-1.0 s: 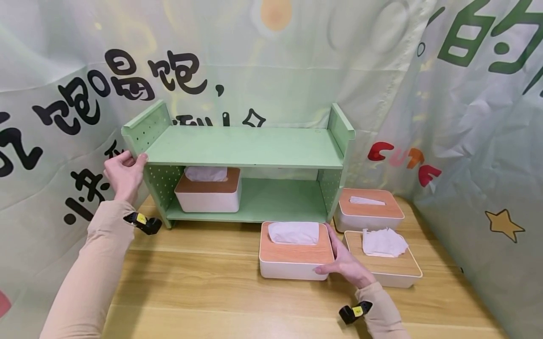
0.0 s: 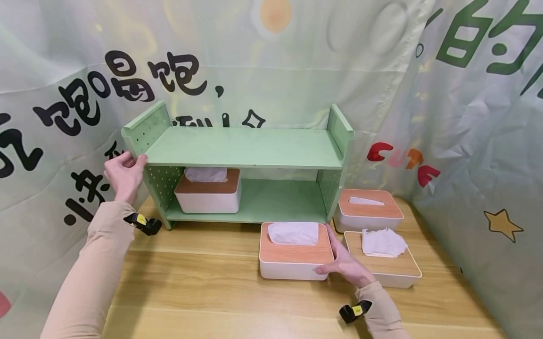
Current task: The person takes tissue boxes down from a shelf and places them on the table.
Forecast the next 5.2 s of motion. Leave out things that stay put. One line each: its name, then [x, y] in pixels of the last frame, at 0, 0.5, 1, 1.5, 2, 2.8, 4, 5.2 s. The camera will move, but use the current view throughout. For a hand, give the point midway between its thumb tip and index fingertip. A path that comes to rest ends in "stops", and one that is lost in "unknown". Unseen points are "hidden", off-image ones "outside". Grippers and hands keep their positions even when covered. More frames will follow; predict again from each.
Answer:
right hand: [326, 246] [326, 246] [326, 244] [332, 234] [335, 233] [326, 226] [304, 208] [276, 184]

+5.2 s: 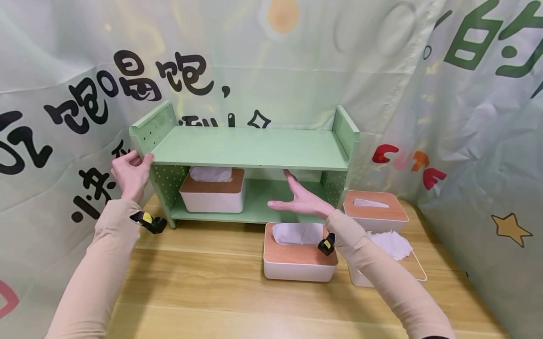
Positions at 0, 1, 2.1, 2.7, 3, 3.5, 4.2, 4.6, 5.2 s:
right hand: [282, 185] [263, 177] [243, 180] [238, 182] [239, 183] [239, 183] [233, 177] stops

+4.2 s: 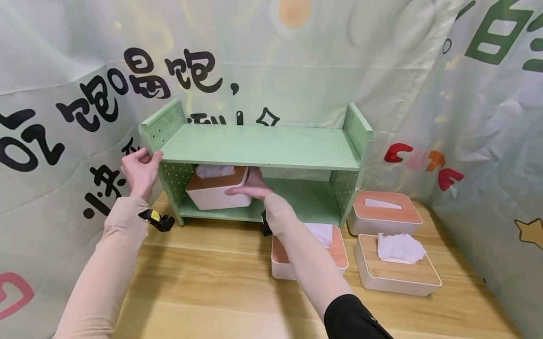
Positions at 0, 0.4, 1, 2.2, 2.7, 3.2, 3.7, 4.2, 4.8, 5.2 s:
white tissue box with wooden lid: [219, 186] [218, 187] [222, 190] [224, 194] [224, 198] [221, 205] [218, 215] [217, 223] [217, 231] [217, 234]
right hand: [241, 175] [238, 175] [238, 178] [252, 183] [254, 189] [251, 196] [248, 205] [247, 213] [245, 222] [243, 225]

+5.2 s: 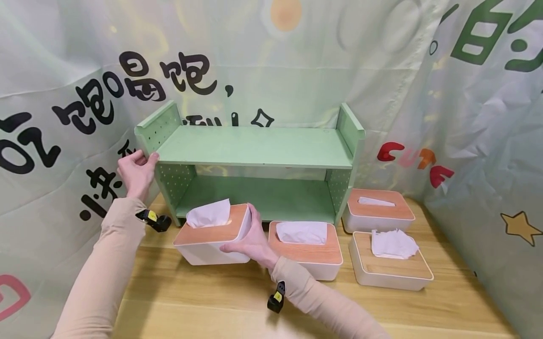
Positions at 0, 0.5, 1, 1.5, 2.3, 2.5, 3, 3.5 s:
white tissue box with wooden lid: [213, 234] [212, 237] [212, 239] [214, 240] [216, 244] stops
right hand: [239, 224] [237, 227] [235, 230] [241, 233] [248, 238] stops

